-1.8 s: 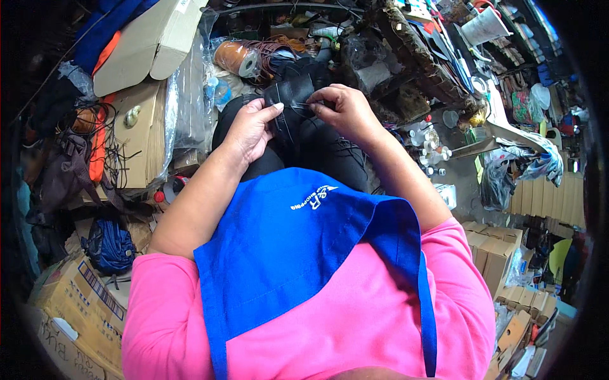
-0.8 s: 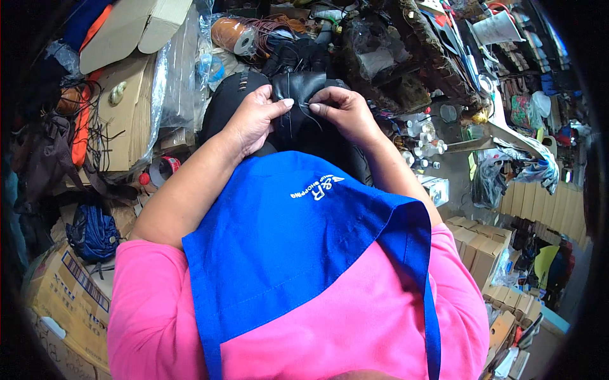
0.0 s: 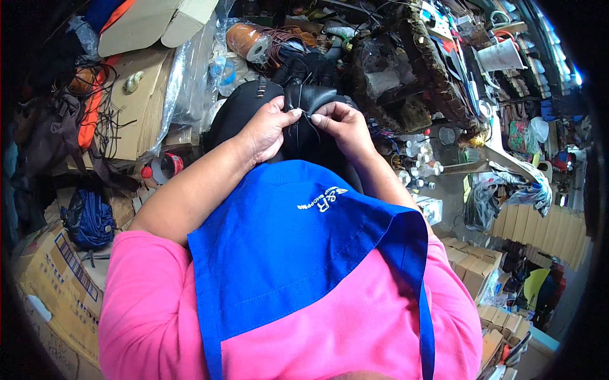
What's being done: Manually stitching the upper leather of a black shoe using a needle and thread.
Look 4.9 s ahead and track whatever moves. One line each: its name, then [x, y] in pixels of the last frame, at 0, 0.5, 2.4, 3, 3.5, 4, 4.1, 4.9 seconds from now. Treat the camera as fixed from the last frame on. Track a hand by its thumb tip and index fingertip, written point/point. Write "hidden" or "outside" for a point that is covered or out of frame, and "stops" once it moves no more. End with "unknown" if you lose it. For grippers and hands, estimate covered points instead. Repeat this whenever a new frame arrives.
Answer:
black leather shoe: [304, 106] [310, 110] [305, 114] [302, 112] [302, 112] [321, 122] [321, 121] [312, 120]
stitching thread: [299, 129] [303, 126] hidden [331, 114] [299, 109] [307, 116] [309, 117] [322, 130]
right hand: [314, 121]/[316, 118] [308, 103]/[314, 105] [329, 115]/[335, 110] [475, 166]/[471, 166] [473, 175]/[469, 175] [494, 206]/[492, 199] [469, 183]/[468, 173] [349, 126]/[342, 116]

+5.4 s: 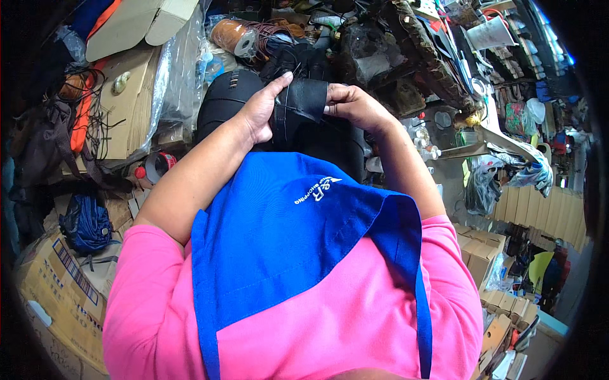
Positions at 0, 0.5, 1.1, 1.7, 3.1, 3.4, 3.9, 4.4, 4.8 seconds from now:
black leather shoe: [298, 104] [297, 104] [302, 101] [296, 106] [287, 105] [293, 101] [306, 113] [312, 113] [313, 113]
stitching thread: hidden hidden hidden hidden [306, 109] [296, 108] [296, 108] [315, 129] [311, 130]
left hand: [290, 74]/[310, 91] [289, 73]/[307, 90] [294, 72]/[316, 89] [296, 99]/[297, 99] [216, 100]/[221, 109] [283, 88]/[276, 58] [293, 111]/[307, 73] [299, 113]/[301, 86] [299, 113]/[300, 86]
right hand: [322, 113]/[315, 107] [321, 112]/[307, 103] [320, 117]/[320, 105] [462, 231]/[453, 205] [356, 110]/[364, 119] [318, 93]/[333, 85] [328, 112]/[339, 93] [338, 137]/[340, 130] [333, 132]/[333, 124]

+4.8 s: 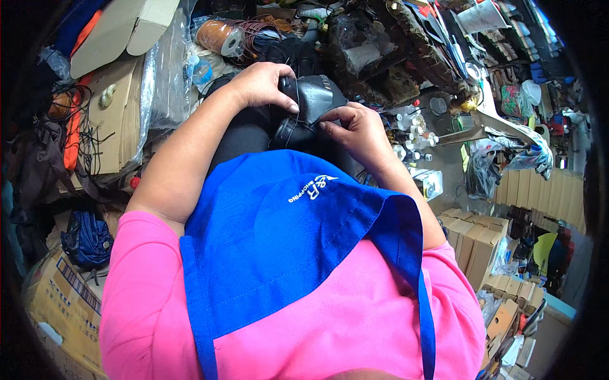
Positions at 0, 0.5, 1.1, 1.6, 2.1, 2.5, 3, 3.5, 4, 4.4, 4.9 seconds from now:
black leather shoe: [304, 108] [304, 108] [302, 108] [303, 108] [301, 108] [300, 106] [288, 109] stops
sewing needle: [315, 122] [313, 121] [308, 115] [309, 117] [311, 118] [297, 112] [293, 113] [289, 112] [285, 111] stops
stitching thread: [303, 126] [301, 125] [299, 120] [300, 122] [298, 122] [289, 124] [289, 120] [290, 122] [288, 121] [289, 120] [280, 125]
left hand: [290, 110]/[289, 82] [291, 110]/[290, 82] [288, 105]/[287, 78] [292, 108]/[290, 81] [289, 107]/[287, 81] [284, 103]/[284, 73] [263, 106]/[273, 100] [269, 107]/[280, 102] [263, 110]/[276, 105] [267, 113]/[279, 108] [281, 113]/[280, 104]
right hand: [325, 127]/[325, 119] [320, 130]/[320, 120] [318, 124]/[314, 114] [323, 128]/[319, 116] [318, 126]/[317, 119] [310, 120]/[314, 116] [317, 129]/[308, 118] [315, 118]/[304, 111] [312, 120]/[302, 113] [309, 128]/[304, 116] [298, 120]/[301, 112]

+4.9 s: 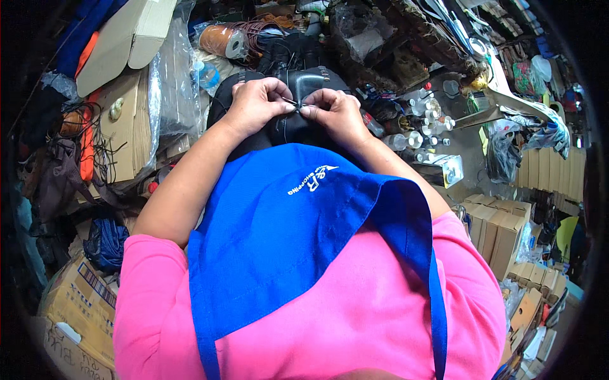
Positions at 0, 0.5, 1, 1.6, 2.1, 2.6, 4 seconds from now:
sewing needle: [290, 102] hidden hidden [184, 125] hidden hidden hidden
stitching thread: [287, 120] [297, 108] [284, 111] [277, 113] [284, 117] [283, 119] [302, 119]
left hand: [287, 107]/[286, 99] [272, 99]/[274, 94] [199, 113]/[207, 109] [165, 131]/[162, 123] [117, 131]/[116, 108] [200, 126]/[178, 141] [296, 94]/[297, 74]
right hand: [305, 113]/[308, 105] [318, 110]/[320, 104] [364, 114]/[362, 109] [364, 124]/[360, 113] [419, 128]/[423, 107] [360, 117]/[381, 128] [350, 98]/[344, 83]

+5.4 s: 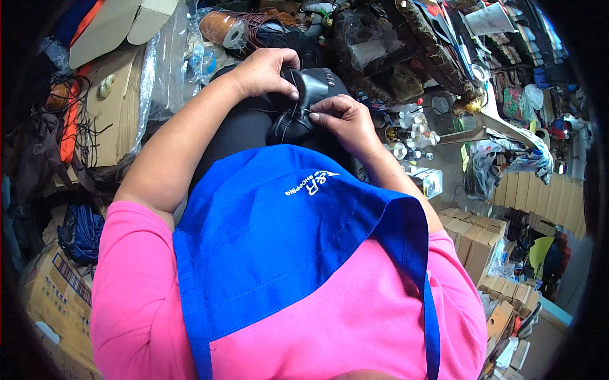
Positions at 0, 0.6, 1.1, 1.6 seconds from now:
sewing needle: [305, 111] [304, 115] [297, 111] [290, 108]
left hand: [291, 96]/[294, 71] [290, 98]/[294, 71] [273, 84]/[283, 65] [262, 106]/[276, 100]

